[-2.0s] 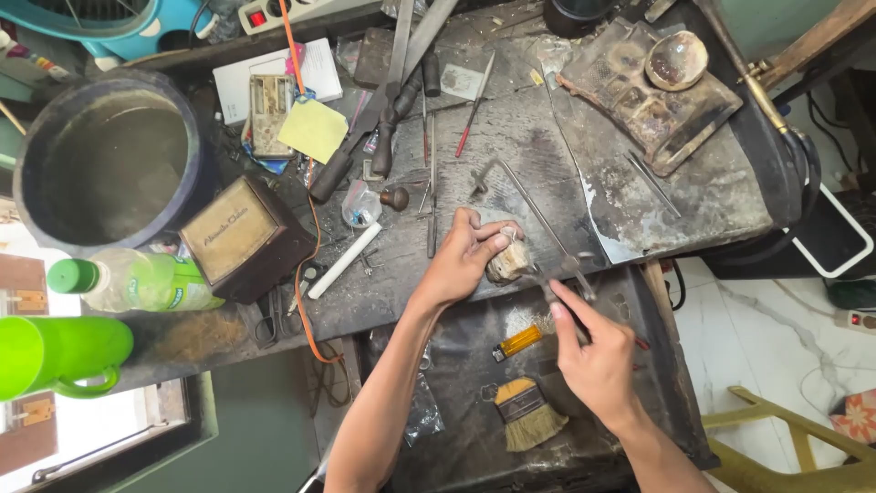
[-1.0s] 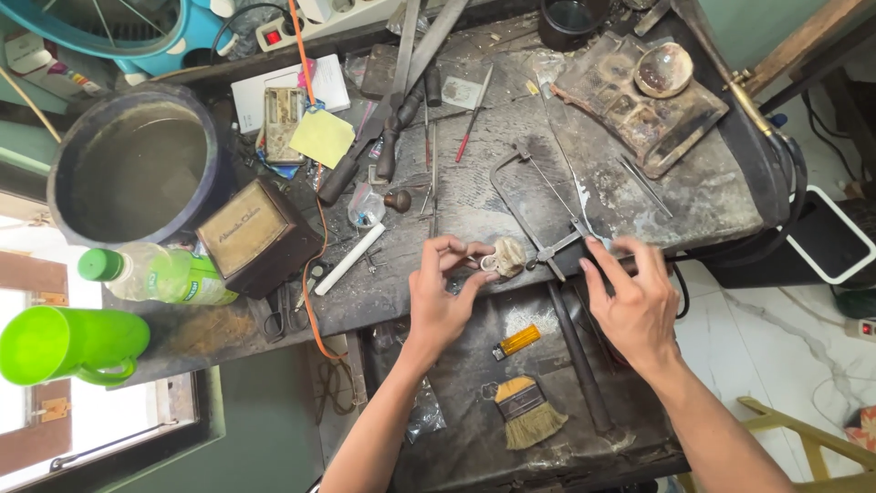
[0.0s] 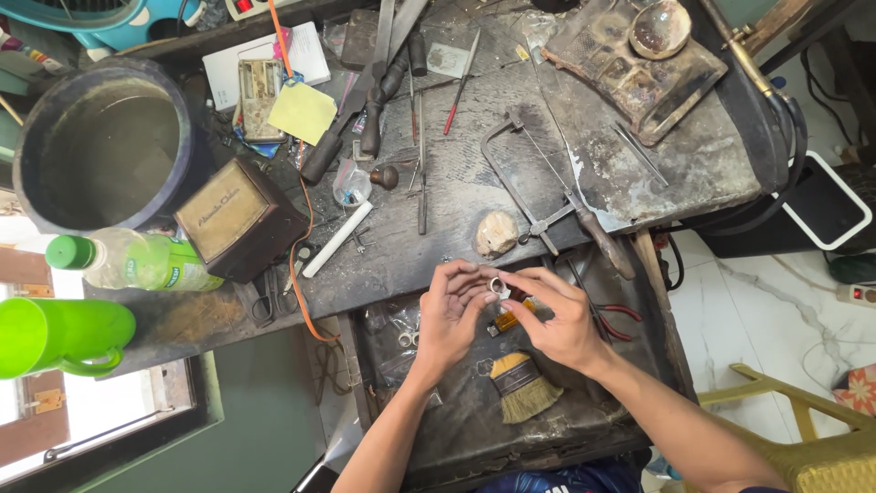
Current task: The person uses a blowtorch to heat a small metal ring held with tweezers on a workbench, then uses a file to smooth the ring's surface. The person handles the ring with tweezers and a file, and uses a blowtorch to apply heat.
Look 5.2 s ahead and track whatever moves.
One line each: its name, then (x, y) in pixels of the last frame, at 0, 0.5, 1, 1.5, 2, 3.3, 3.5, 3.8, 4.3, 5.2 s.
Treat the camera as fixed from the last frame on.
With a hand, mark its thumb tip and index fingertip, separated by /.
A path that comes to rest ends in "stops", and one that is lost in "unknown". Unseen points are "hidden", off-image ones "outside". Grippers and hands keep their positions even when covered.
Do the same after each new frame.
small silver ring: (497, 285) (503, 292) (521, 283) (508, 295) (490, 281) (488, 297) (489, 298) (492, 300) (483, 310) (485, 310)
red-handled pliers: (605, 314) (605, 314) (605, 314) (605, 314) (605, 314) (515, 320) (515, 317) (511, 314) (507, 322) (511, 324)
left hand: (491, 293)/(473, 269) (507, 303)/(482, 276) (500, 302)/(495, 296) (506, 302)/(499, 274) (488, 290)/(489, 265) (506, 316)/(490, 278) (501, 314)/(487, 275) (500, 316)/(494, 279) (499, 323)/(512, 301) (493, 332)/(506, 300)
right hand: (503, 296)/(499, 277) (518, 297)/(513, 282) (521, 295)/(533, 268) (512, 301)/(523, 275) (535, 275)/(529, 278) (506, 318)/(495, 332) (503, 319)/(506, 343) (498, 323)/(507, 348) (489, 358)/(502, 347) (488, 354)/(505, 347)

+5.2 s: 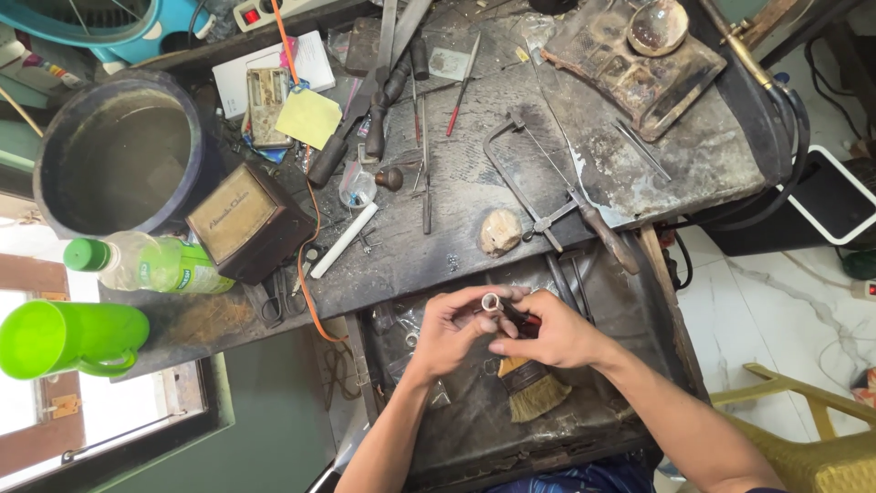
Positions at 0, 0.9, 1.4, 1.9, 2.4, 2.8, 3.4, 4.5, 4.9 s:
small silver ring: (490, 303) (492, 288) (492, 296) (487, 293) (487, 295) (481, 288) (521, 291) (653, 90) (653, 90)
red-handled pliers: (517, 318) (515, 305) (513, 307) (513, 312) (515, 308) (584, 292) (620, 319) stops
left hand: (499, 323)/(511, 293) (491, 292)/(487, 283) (509, 305)/(519, 288) (510, 296)/(506, 282) (513, 300)/(505, 284) (490, 288)/(482, 258) (526, 313)/(514, 277) (531, 385)/(550, 374) (502, 467)/(494, 431)
right hand: (495, 348)/(511, 342) (499, 310)/(498, 337) (494, 315)/(501, 338) (502, 309)/(507, 326) (503, 315)/(510, 324) (594, 320)/(593, 291) (527, 305)/(525, 288) (520, 383)/(487, 347) (616, 480)/(592, 424)

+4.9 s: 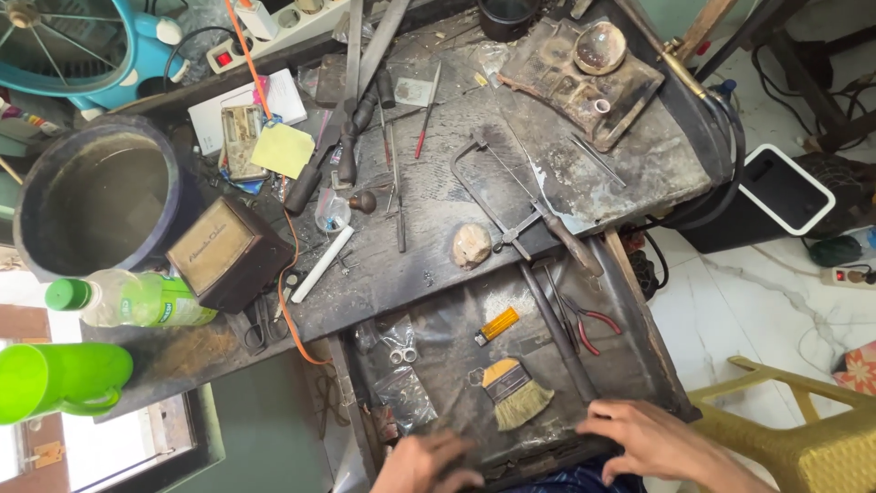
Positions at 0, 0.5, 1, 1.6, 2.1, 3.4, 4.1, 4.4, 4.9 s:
brass blowtorch with hose: (676, 66) (676, 66) (676, 66) (675, 66) (737, 51) (693, 243) (665, 235) stops
orange lighter: (497, 326) (497, 326) (497, 326) (497, 326) (497, 326) (486, 339) (508, 369) (809, 167) (705, 145)
left hand: (487, 479)/(478, 443) (486, 488)/(498, 473) (475, 453)/(439, 470) unknown
right hand: (603, 483)/(577, 429) (603, 459)/(594, 444) (635, 318)/(629, 311) (677, 91)/(692, 71) (740, 86)/(745, 92) (502, 345)/(492, 338) (533, 358)/(510, 364) (773, 157)/(764, 163) (643, 169)/(656, 172)

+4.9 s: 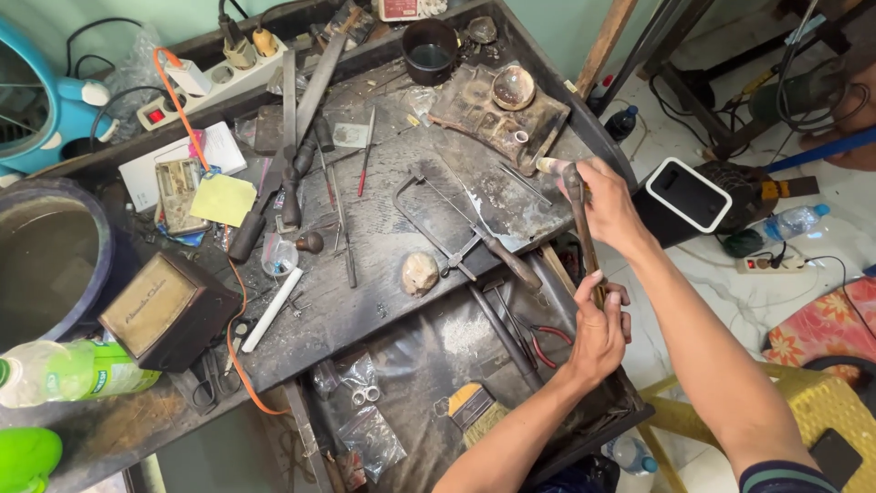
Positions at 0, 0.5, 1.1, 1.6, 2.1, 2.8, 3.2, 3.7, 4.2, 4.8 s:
brass blowtorch with hose: (583, 236) (586, 231) (585, 215) (579, 209) (577, 211) (579, 197) (578, 208) stops
orange lighter: (601, 160) (546, 153) (513, 333) (445, 376) stops
left hand: (608, 297)/(602, 274) (609, 297)/(602, 273) (610, 280)/(594, 256) (607, 289)/(579, 252) (625, 292)/(579, 246) (477, 341)/(470, 306) (476, 350)/(453, 363) (460, 346)/(445, 348) (457, 347)/(457, 326) (458, 347)/(462, 321)
right hand: (557, 185)/(568, 186) (547, 182)/(556, 175) (512, 330)/(515, 318) (574, 292)/(573, 293) (587, 267)/(595, 255) (599, 245)/(602, 238) (598, 254)/(603, 250) stops

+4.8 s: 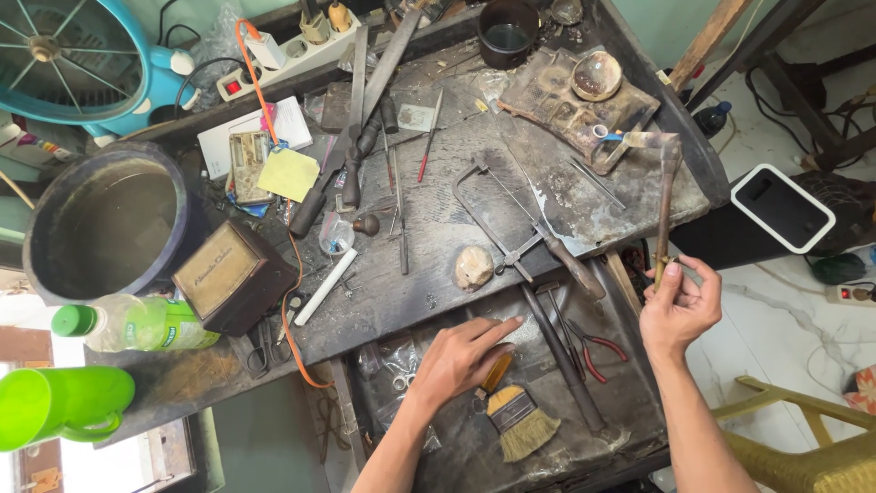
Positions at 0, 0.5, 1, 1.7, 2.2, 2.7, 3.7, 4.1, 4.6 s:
left hand: (508, 345)/(517, 319) (510, 345)/(487, 348) (497, 336)/(500, 321) (468, 298)/(466, 287) (456, 263)/(452, 250) (520, 322)/(524, 315) (509, 342)/(526, 324) (513, 343)/(519, 322) (507, 347)/(526, 324)

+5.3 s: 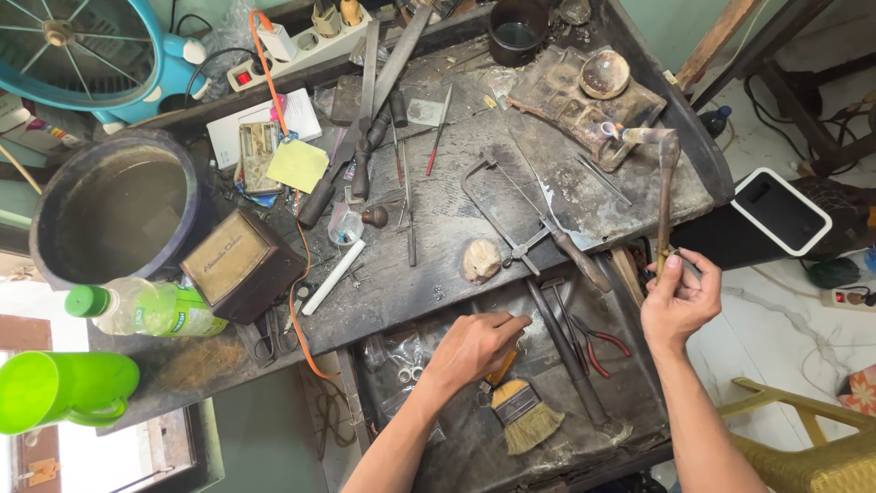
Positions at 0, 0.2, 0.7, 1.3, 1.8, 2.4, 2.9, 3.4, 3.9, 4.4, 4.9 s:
left hand: (509, 334)/(520, 321) (504, 333)/(512, 327) (511, 328)/(510, 326) (519, 331)/(504, 339) (515, 328)/(494, 345) (516, 327)/(494, 347) (509, 338)/(531, 321) stops

